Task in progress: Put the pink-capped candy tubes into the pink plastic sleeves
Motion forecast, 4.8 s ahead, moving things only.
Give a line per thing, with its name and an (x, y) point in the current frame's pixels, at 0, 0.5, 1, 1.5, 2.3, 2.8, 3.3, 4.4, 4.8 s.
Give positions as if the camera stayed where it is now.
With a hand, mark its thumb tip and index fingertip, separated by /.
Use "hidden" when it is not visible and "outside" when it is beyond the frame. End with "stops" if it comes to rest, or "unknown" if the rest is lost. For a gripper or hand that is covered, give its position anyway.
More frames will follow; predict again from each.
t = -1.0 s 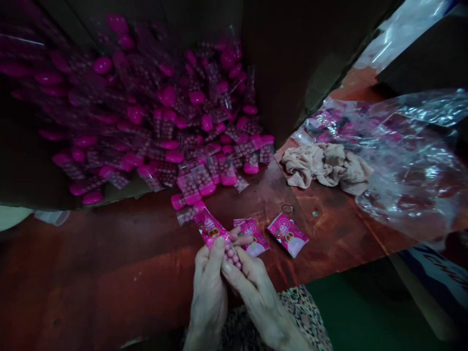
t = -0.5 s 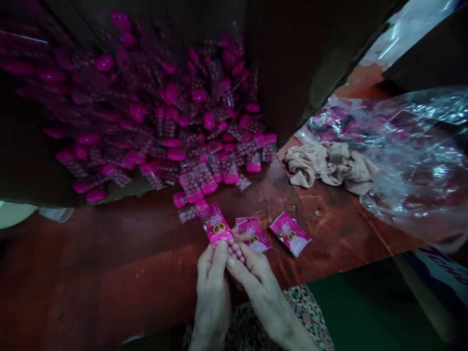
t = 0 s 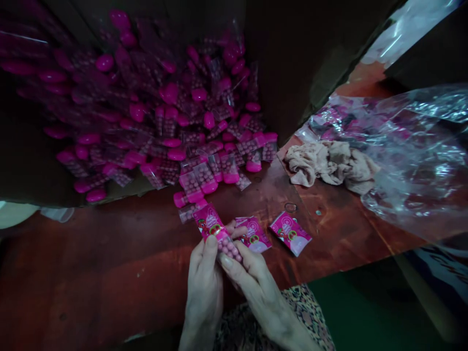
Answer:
pink-capped candy tube: (227, 247) (227, 250) (228, 253) (228, 258) (216, 247) hidden hidden hidden hidden
pink printed plastic sleeve: (210, 224) (209, 231) (213, 235) (214, 237) (213, 245) hidden hidden hidden hidden
pink printed plastic sleeve: (254, 235) (254, 235) (254, 235) (254, 235) (254, 235) (251, 235) (252, 238) (280, 233) (257, 245)
left hand: (213, 234)/(230, 227) (214, 242)/(233, 234) (220, 244)/(234, 242) (220, 243)/(238, 245) (220, 249)/(236, 255) unknown
right hand: (225, 255)/(220, 258) (225, 261)/(217, 250) (225, 264)/(220, 247) (221, 277)/(224, 276) (218, 259)/(213, 268) (253, 247)/(248, 237) (259, 248)/(249, 241) (283, 233)/(279, 235) (264, 245)/(256, 250)

